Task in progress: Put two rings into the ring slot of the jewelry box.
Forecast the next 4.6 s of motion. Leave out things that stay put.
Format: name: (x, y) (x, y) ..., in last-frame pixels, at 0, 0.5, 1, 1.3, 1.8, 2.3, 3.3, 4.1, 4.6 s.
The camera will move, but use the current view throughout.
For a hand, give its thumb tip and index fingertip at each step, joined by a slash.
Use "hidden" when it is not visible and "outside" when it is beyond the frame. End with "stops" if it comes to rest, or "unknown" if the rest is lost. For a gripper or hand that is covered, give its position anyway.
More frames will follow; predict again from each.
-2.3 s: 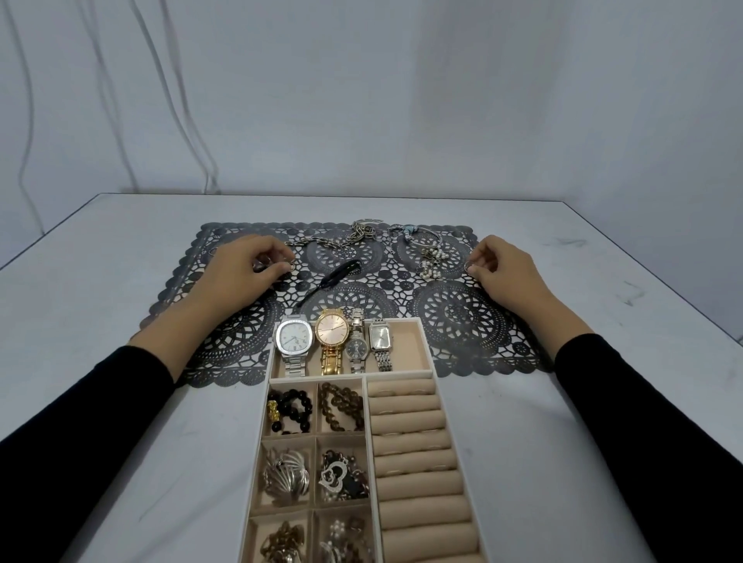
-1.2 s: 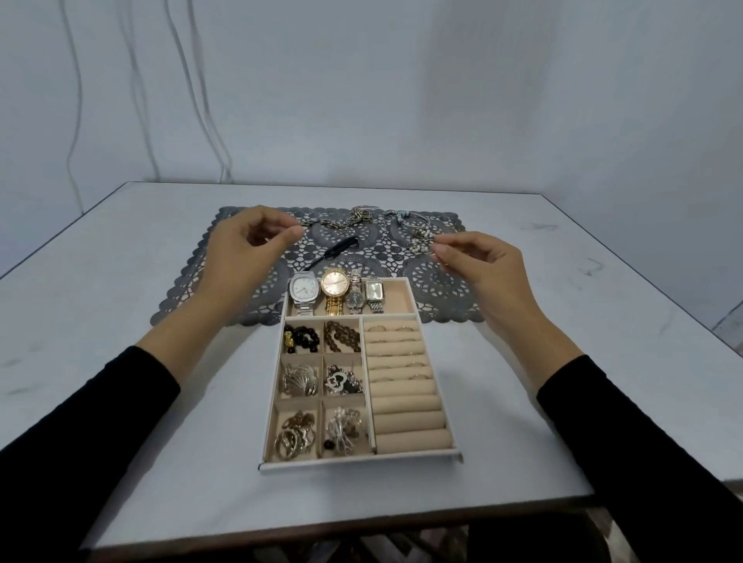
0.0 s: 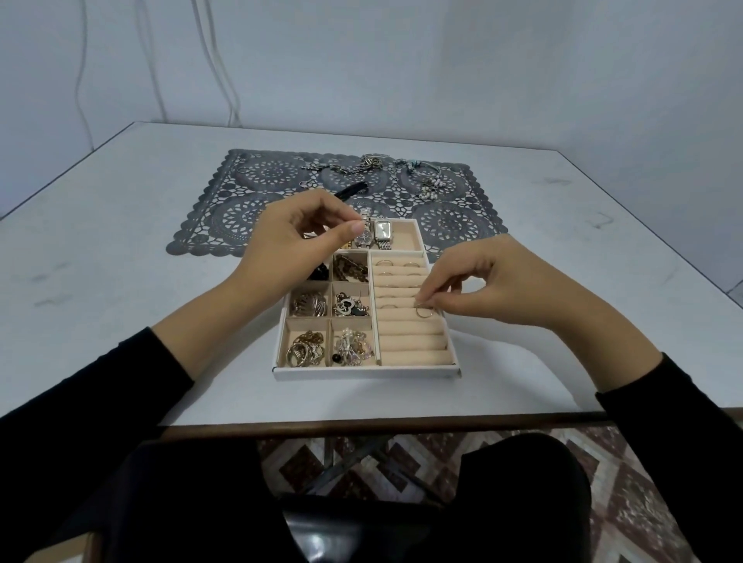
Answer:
thin metal ring: (365, 231) (368, 234) (369, 236) (371, 237) (374, 239) (389, 260) (397, 320) stops
left hand: (362, 226)/(358, 220) (364, 231)/(360, 224) (366, 231)/(361, 225) (366, 234)/(362, 228) (369, 236)/(366, 228) (385, 256)/(381, 250) (399, 309)/(402, 305) stops
right hand: (428, 302)/(418, 297) (430, 308)/(415, 308) (432, 315)/(415, 303) (429, 312)/(413, 302) (431, 291)/(416, 276) (453, 238)/(453, 224) (447, 247)/(446, 233) stops

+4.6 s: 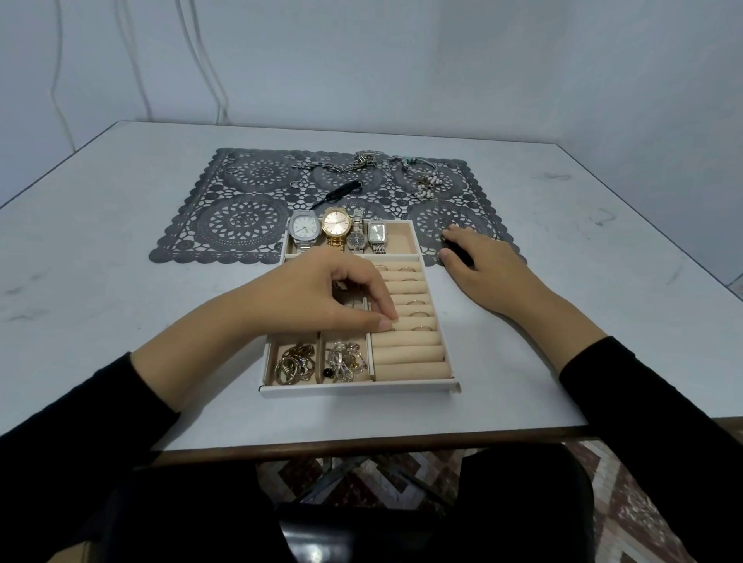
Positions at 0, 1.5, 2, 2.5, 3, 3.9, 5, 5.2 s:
thin metal ring: hidden hidden hidden hidden hidden hidden (365, 158) (380, 167)
thin metal ring: hidden hidden hidden hidden hidden hidden (274, 158) (290, 161)
left hand: (391, 323)/(396, 313) (276, 188)/(271, 169) (286, 188)/(287, 167) (259, 176)/(250, 160) (263, 169)/(271, 164) (264, 177)/(260, 169) (269, 156)/(268, 155) (286, 157)/(285, 153)
right hand: (443, 248)/(443, 227) (416, 193)/(418, 179) (403, 181)/(399, 171) (328, 171)/(321, 160) (299, 181)/(292, 178) (302, 182)/(302, 175) (374, 161)/(373, 153) (387, 170)/(385, 161)

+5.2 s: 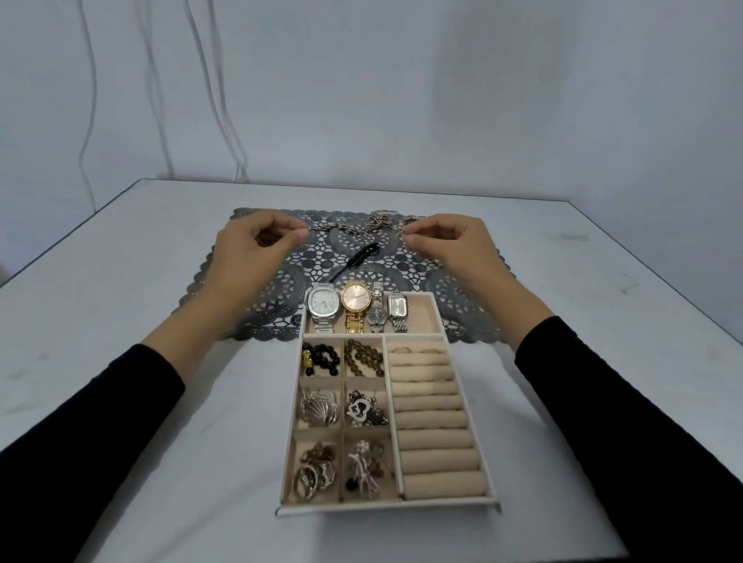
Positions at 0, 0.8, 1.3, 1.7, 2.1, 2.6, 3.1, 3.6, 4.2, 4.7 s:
thin metal ring: (401, 239) (433, 332) (441, 387) (451, 432) (455, 438) (455, 440) (455, 455) stops
thin metal ring: (311, 236) (363, 322) (376, 351) (382, 360) (385, 361) (385, 362) (386, 364) (388, 366) (402, 382) (419, 430)
left hand: (307, 232)/(306, 228) (360, 327)/(359, 317) (374, 363)/(374, 353) (380, 368)/(379, 359) (380, 371)/(380, 361) (382, 373)/(379, 362) (382, 373)/(379, 362) (384, 375)/(381, 365) (401, 395)/(399, 380) (424, 440)/(423, 426)
right hand: (408, 243)/(406, 233) (446, 337)/(439, 318) (454, 391)/(450, 371) (462, 435)/(454, 417) (460, 437)/(454, 423) (461, 440)/(456, 425) (463, 451)/(452, 444) (458, 452)/(448, 437) (492, 333)/(485, 312) (481, 353)/(479, 325)

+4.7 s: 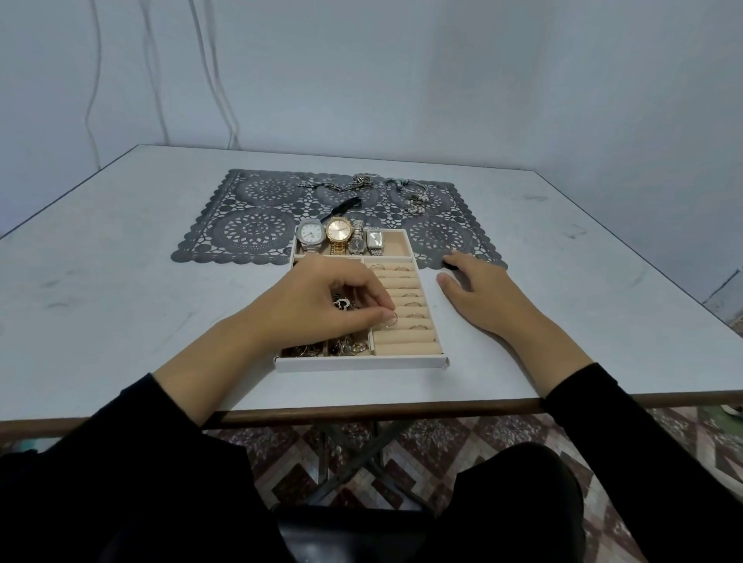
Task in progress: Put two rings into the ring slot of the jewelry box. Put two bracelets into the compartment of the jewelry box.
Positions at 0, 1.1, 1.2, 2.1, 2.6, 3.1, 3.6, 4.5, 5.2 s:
black cord bracelet: (344, 208) (344, 208) (344, 208) (344, 208) (344, 208) (344, 199) (351, 197) (357, 202) (347, 181)
silver bangle with turquoise charms: (407, 187) (407, 187) (407, 187) (407, 187) (407, 187) (407, 187) (399, 186) (410, 170) (407, 151)
left hand: (390, 314)/(390, 305) (393, 318)/(393, 308) (393, 319)/(392, 308) (321, 185)/(331, 187) (318, 201)/(320, 194) (351, 204)/(352, 189) (355, 201)/(358, 196) (354, 202)/(356, 200) (339, 185)/(342, 180)
right hand: (443, 273)/(443, 255) (443, 273)/(442, 257) (443, 273)/(443, 255) (435, 224)/(431, 224) (404, 206)/(407, 195) (402, 188)/(404, 182) (405, 186)/(398, 182) (420, 154)/(415, 149) (422, 138)/(421, 128)

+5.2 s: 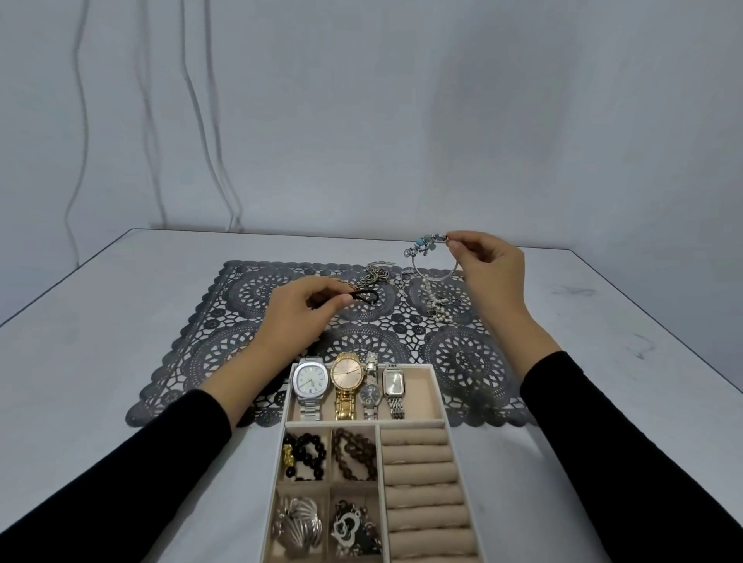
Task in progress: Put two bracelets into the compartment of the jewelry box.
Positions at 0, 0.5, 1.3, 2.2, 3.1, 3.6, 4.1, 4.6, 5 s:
black cord bracelet: (359, 296) (350, 300) (348, 297) (351, 302) (349, 300) (346, 298) (337, 286) (316, 284) (317, 328)
silver bangle with turquoise charms: (432, 257) (402, 298) (385, 311) (379, 312) (379, 312) (375, 310) (392, 282) (404, 278) (420, 325)
left hand: (349, 298)/(352, 291) (341, 303)/(343, 296) (337, 298)/(339, 293) (340, 303)/(344, 297) (338, 302)/(341, 296) (336, 300)/(337, 293) (327, 289)/(328, 281) (306, 290)/(304, 277) (304, 332)/(302, 316)
right hand: (451, 243)/(450, 234) (415, 281)/(412, 272) (413, 315)/(408, 306) (416, 294)/(416, 297) (392, 294)/(389, 284) (381, 295)/(375, 292) (406, 265)/(401, 259) (426, 259)/(422, 249) (442, 308)/(439, 296)

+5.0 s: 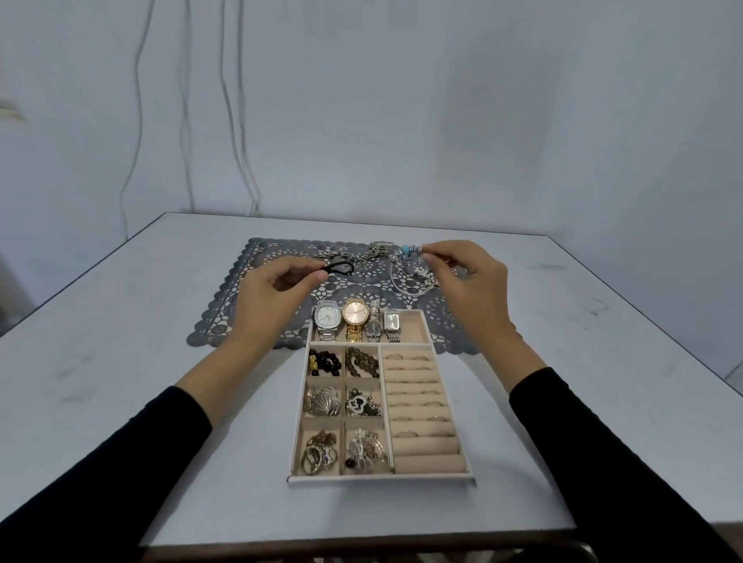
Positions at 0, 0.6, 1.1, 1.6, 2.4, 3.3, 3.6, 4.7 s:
black cord bracelet: (336, 268) (346, 280) (353, 286) (355, 290) (356, 302) (358, 332) (359, 333) (351, 342)
silver bangle with turquoise charms: (412, 269) (406, 317) (402, 317) stops
left hand: (324, 275)/(323, 263) (333, 286)/(333, 273) (340, 292)/(340, 281) (342, 294)/(343, 283) (344, 306)/(346, 297) (346, 335)/(352, 324) (344, 334)/(354, 326) (322, 284)/(328, 270)
right hand: (428, 256)/(427, 248) (417, 301)/(412, 290) (410, 300)/(404, 291) (408, 306)/(402, 300) (443, 307)/(446, 286) (441, 325)/(438, 309) (440, 325)/(437, 310) (439, 291)/(438, 276)

